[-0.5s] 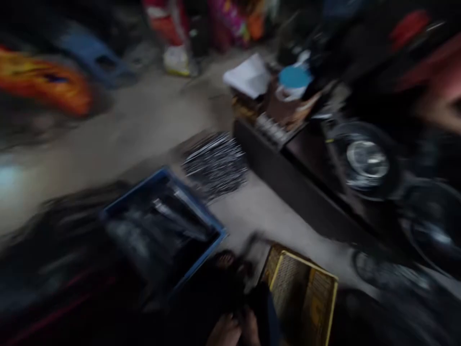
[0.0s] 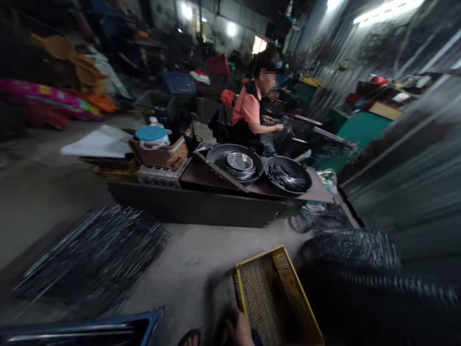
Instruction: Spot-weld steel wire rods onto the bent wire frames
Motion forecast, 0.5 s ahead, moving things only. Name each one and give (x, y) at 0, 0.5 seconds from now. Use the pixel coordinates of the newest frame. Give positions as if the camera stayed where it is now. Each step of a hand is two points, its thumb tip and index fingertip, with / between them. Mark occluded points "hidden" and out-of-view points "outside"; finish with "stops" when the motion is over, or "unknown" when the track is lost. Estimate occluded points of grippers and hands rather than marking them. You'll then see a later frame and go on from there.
left hand: (254, 332)/(253, 323) outside
right hand: (227, 323)/(223, 314) outside

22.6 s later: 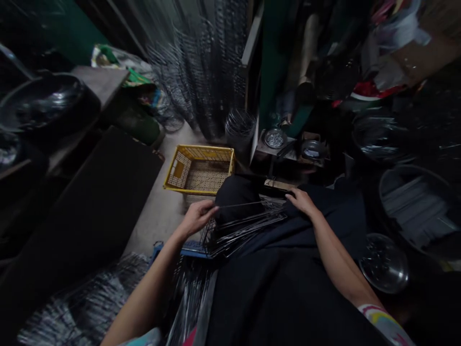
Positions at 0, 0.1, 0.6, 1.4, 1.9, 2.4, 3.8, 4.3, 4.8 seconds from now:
rectangular bent wire frame: (246, 213) (248, 202) (234, 180) (197, 169) (224, 178) (274, 192) hidden hidden (294, 187)
left hand: (219, 208)/(214, 215) (218, 193)/(214, 201) (215, 149)/(212, 152) (124, 199)/(133, 201) (167, 202)/(173, 200) (231, 225)/(219, 203) unknown
right hand: (286, 195)/(286, 192) (289, 192)/(289, 190) (284, 195)/(283, 192) (274, 202)/(262, 191) (273, 198)/(270, 192) (328, 207)/(323, 201) (390, 202)/(387, 199) unknown

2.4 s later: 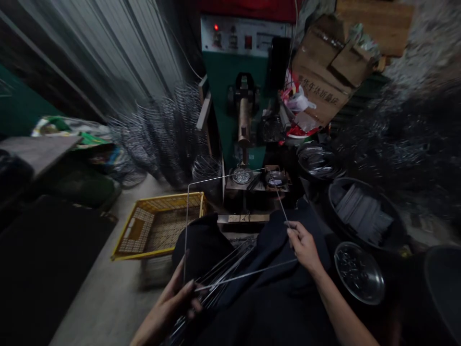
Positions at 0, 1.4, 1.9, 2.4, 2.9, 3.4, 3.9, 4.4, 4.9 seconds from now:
rectangular bent wire frame: (241, 229) hidden hidden (259, 218) (270, 215) (260, 218) (262, 219) (262, 221) (258, 221)
straight steel wire rod: hidden hidden hidden hidden (336, 182) (278, 194) (276, 200) (255, 203) (267, 198)
right hand: (288, 230)/(285, 225) (338, 210)/(336, 209) unknown

